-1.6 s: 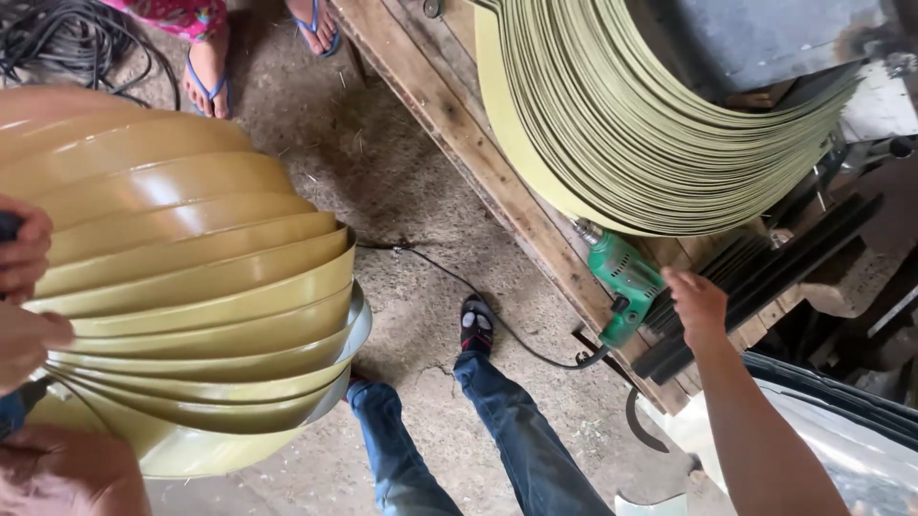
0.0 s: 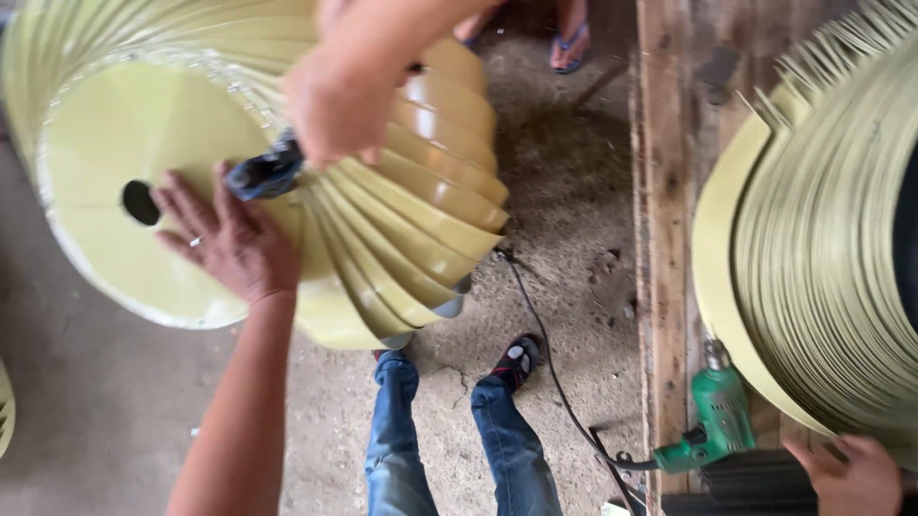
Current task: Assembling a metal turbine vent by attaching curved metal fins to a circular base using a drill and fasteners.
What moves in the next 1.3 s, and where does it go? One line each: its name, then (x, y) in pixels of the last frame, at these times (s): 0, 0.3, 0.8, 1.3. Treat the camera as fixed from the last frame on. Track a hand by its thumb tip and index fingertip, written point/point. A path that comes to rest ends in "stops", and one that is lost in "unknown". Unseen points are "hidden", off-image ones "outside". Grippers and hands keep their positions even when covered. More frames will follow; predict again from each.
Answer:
curved yellow-green metal fin: (716, 294) (700, 308) (603, 400) (671, 472)
left hand: (241, 196)/(227, 164) (261, 183)/(241, 153) (258, 180)/(231, 145) (255, 187)/(228, 151)
right hand: (839, 436)/(810, 431) (613, 240)/(590, 244) (554, 311)/(545, 309) outside

